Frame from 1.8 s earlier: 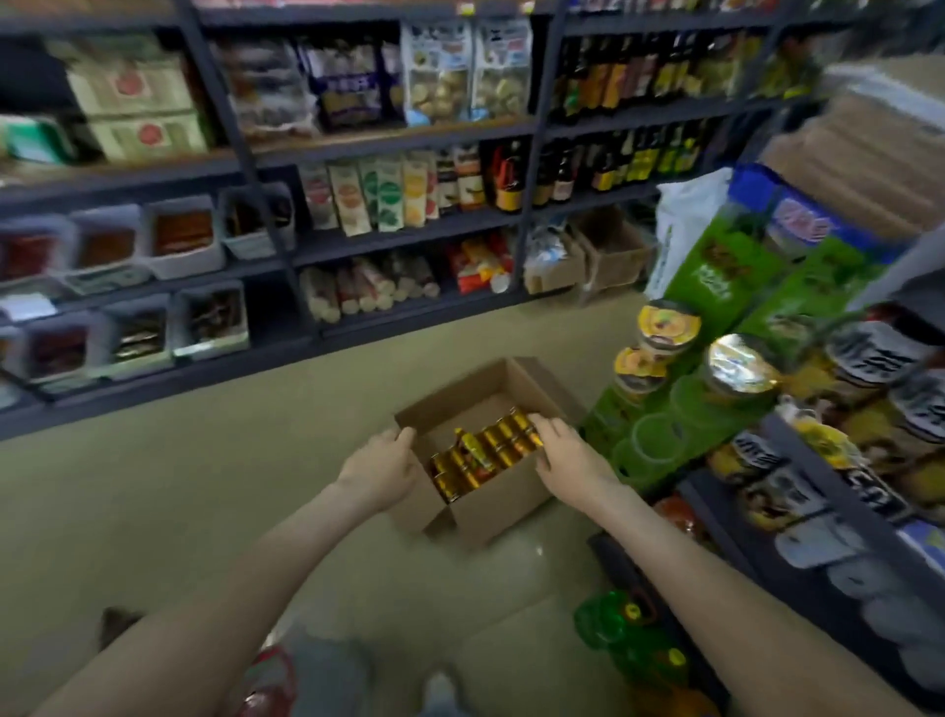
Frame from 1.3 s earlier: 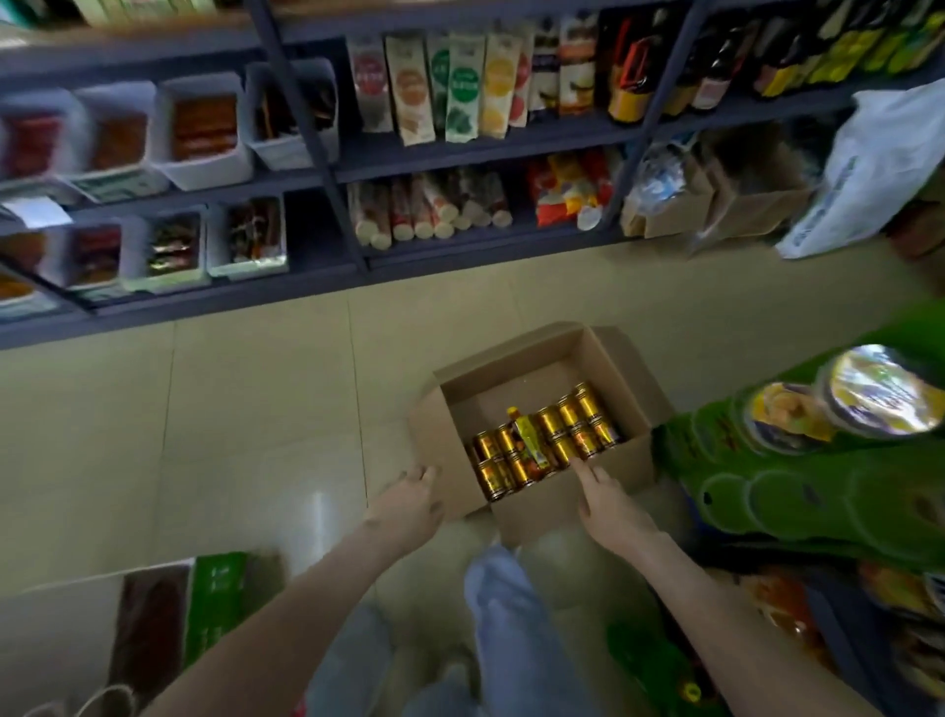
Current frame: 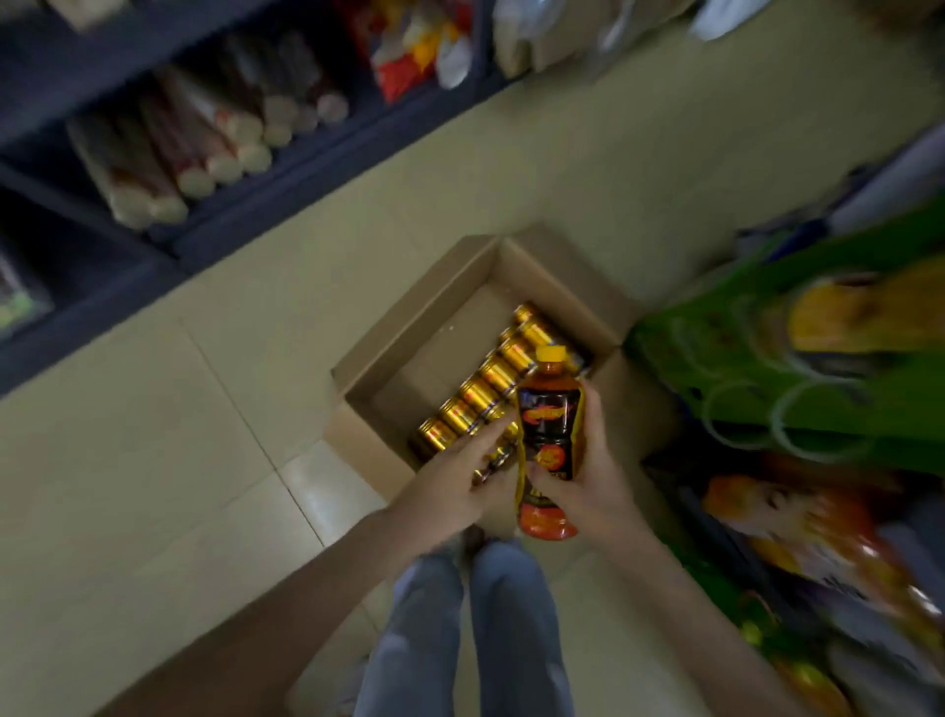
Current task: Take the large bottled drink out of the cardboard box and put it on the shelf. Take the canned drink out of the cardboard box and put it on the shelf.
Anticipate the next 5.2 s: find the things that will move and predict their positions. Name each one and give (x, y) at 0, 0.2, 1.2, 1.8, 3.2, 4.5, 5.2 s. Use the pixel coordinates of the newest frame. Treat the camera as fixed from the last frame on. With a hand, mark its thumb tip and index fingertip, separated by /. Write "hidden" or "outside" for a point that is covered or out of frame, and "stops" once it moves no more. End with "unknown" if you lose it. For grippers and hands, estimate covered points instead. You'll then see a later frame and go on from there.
orange drink bottle with black and yellow label: (549, 444) (819, 545) hidden hidden hidden hidden hidden
left hand: (508, 471)/(515, 405) (718, 612)/(810, 480) unknown
right hand: (528, 469)/(577, 379) (764, 596)/outside unknown

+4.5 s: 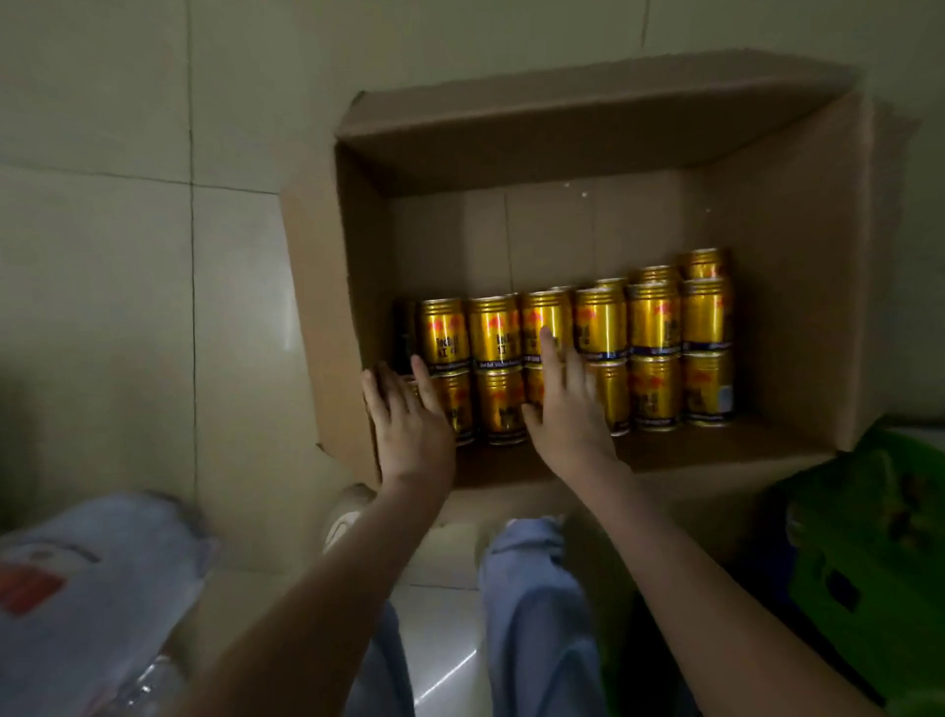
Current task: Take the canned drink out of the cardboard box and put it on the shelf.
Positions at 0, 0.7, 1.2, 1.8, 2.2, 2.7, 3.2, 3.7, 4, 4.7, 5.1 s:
gold Red Bull can: (548, 324) (541, 319) (601, 401) hidden hidden hidden hidden hidden hidden hidden hidden
left hand: (446, 407)/(405, 348) (459, 416)/(441, 372) (480, 434)/(449, 374) unknown
right hand: (525, 398)/(553, 321) (521, 336)/(555, 284) (584, 400)/(639, 347) unknown

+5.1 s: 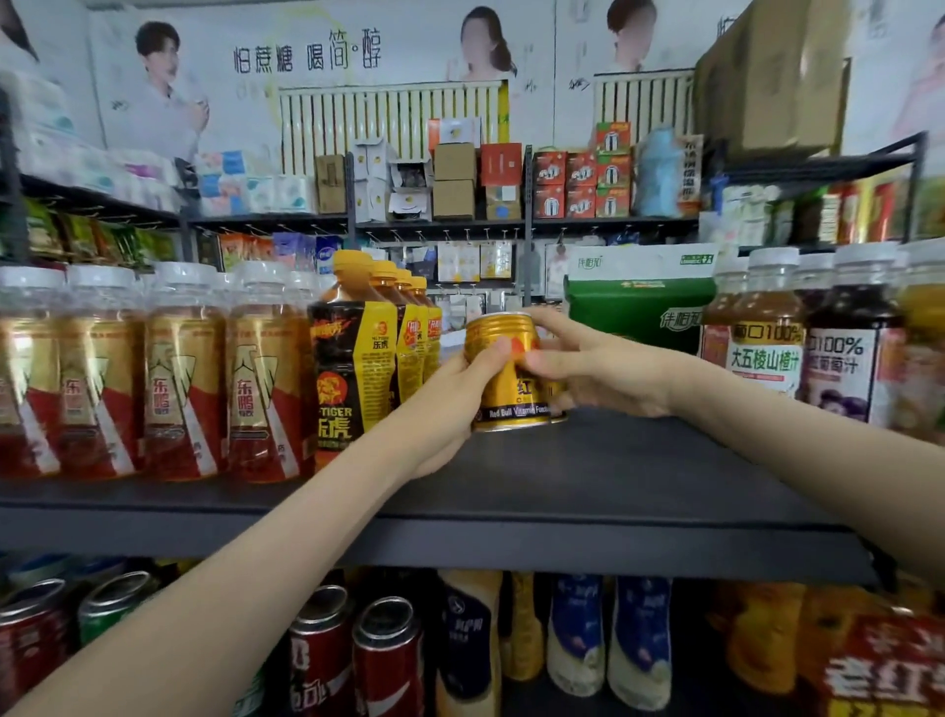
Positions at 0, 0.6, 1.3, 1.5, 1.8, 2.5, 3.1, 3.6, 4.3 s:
gold Red Bull can: (512, 371) (593, 391) (586, 386) (586, 384) (588, 384) hidden hidden hidden hidden
left hand: (515, 339)/(526, 341) (394, 378)/(392, 340) (393, 386)/(399, 367) (395, 386)/(399, 364) (397, 387)/(397, 369) (345, 464)/(365, 434) unknown
right hand: (519, 360)/(497, 327) (571, 403)/(592, 360) (593, 423)/(575, 348) (585, 415)/(573, 346) (590, 417)/(576, 347) (530, 399)/(513, 340) unknown

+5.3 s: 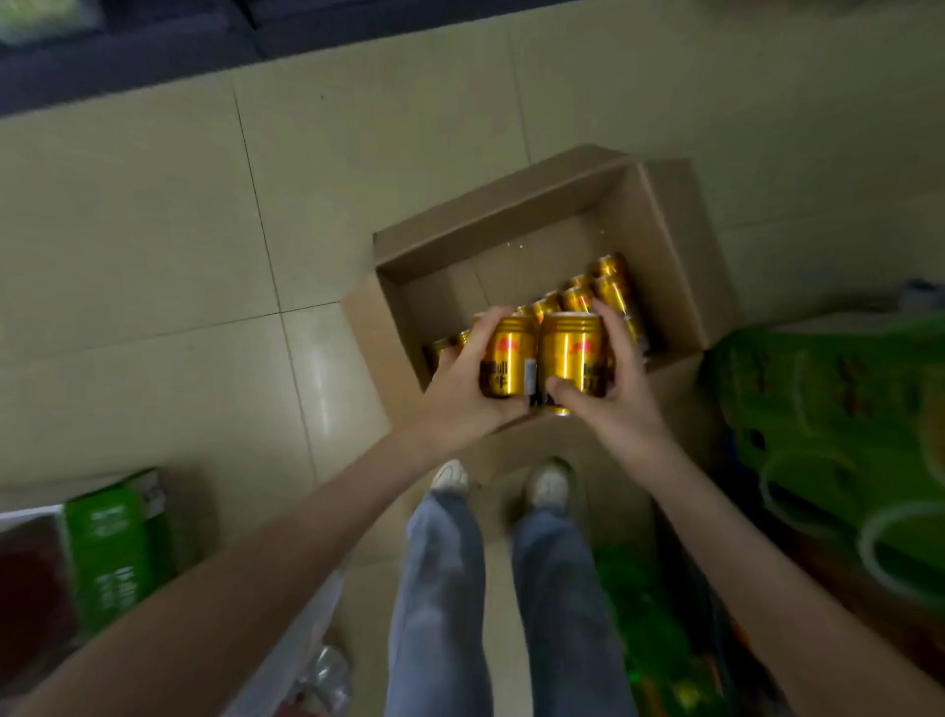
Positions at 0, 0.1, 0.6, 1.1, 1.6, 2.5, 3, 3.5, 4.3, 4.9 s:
gold Red Bull can: (508, 359) (542, 389) hidden hidden hidden hidden hidden hidden hidden hidden
gold Red Bull can: (573, 361) (637, 405) hidden hidden hidden hidden hidden hidden hidden hidden
left hand: (540, 404)/(522, 311) (580, 470)/(566, 321) unknown
right hand: (544, 386)/(591, 295) (593, 435)/(678, 314) unknown

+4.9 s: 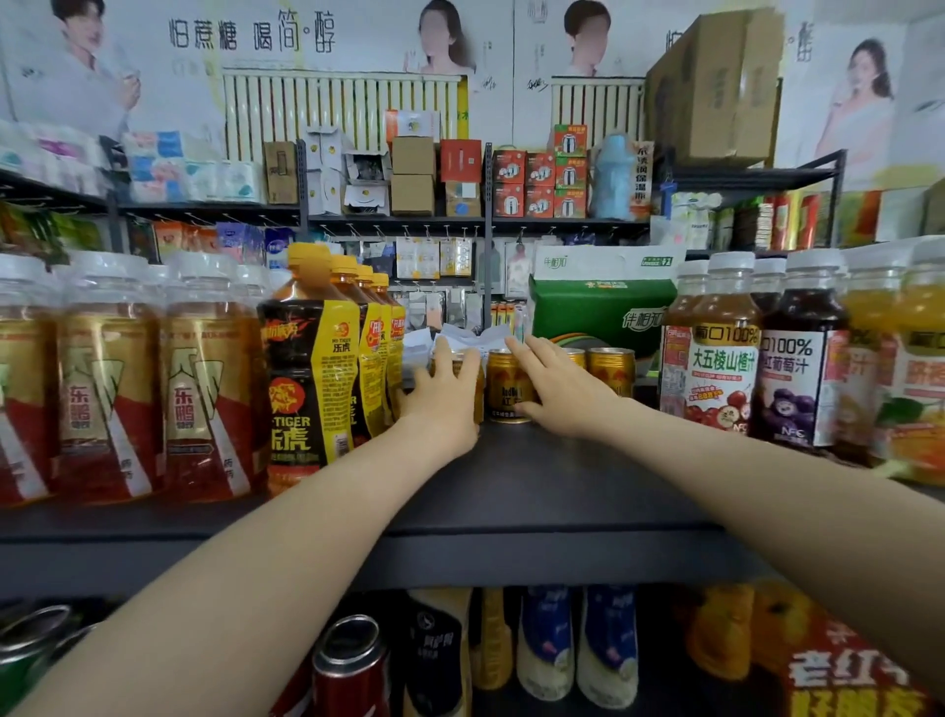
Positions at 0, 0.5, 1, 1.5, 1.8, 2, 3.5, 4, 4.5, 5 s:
left hand: (476, 422)/(469, 348) (482, 551)/(456, 496) unknown
right hand: (515, 402)/(509, 331) (511, 562)/(493, 490) unknown

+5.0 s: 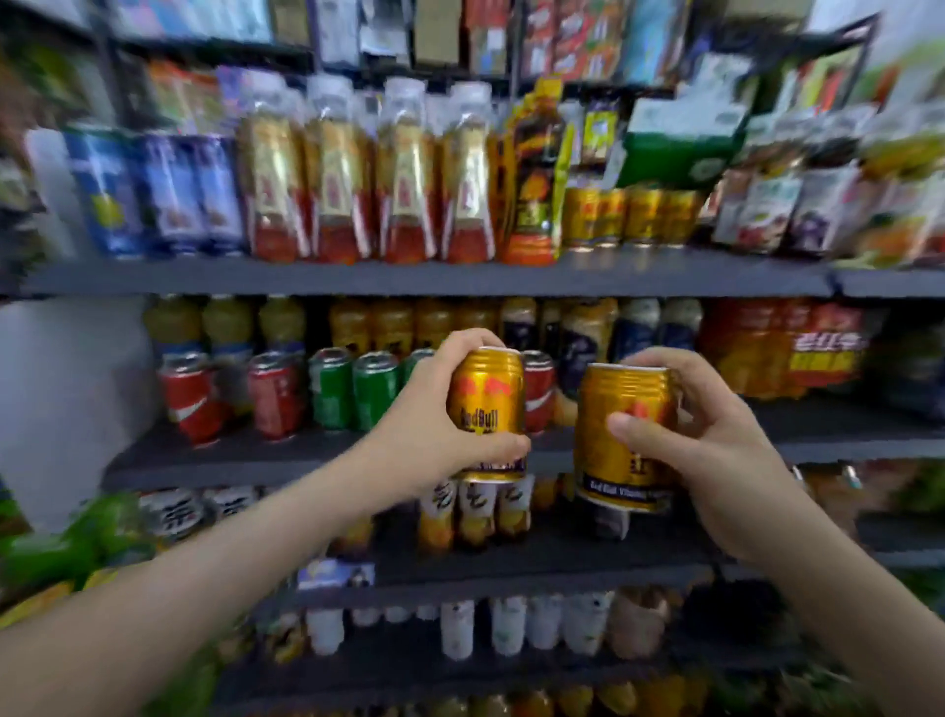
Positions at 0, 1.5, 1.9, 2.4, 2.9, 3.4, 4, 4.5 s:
gold Red Bull can: (582, 217) (582, 217) (582, 217) (591, 188) (579, 222) (579, 200) stops
gold Red Bull can: (487, 412) (630, 223) (624, 227) (628, 226) (678, 223) (670, 221) (664, 221) (668, 211)
gold Red Bull can: (626, 438) (645, 214) (644, 213) (691, 186) (691, 186) (685, 194) (675, 192) (698, 184)
left hand: (534, 447)/(511, 351) (652, 236)/(640, 174) (650, 238)/(627, 180) (611, 218)/(626, 158) (582, 215)/(598, 179) (640, 220)/(643, 182) (637, 212)/(634, 186) (660, 206)/(654, 184)
right hand: (616, 427)/(623, 369) (617, 220)/(621, 194) (628, 219)/(620, 191) (630, 239)/(623, 186) (673, 232)/(677, 189) (664, 230)/(671, 190) (659, 234)/(665, 186) (679, 228)/(679, 180)

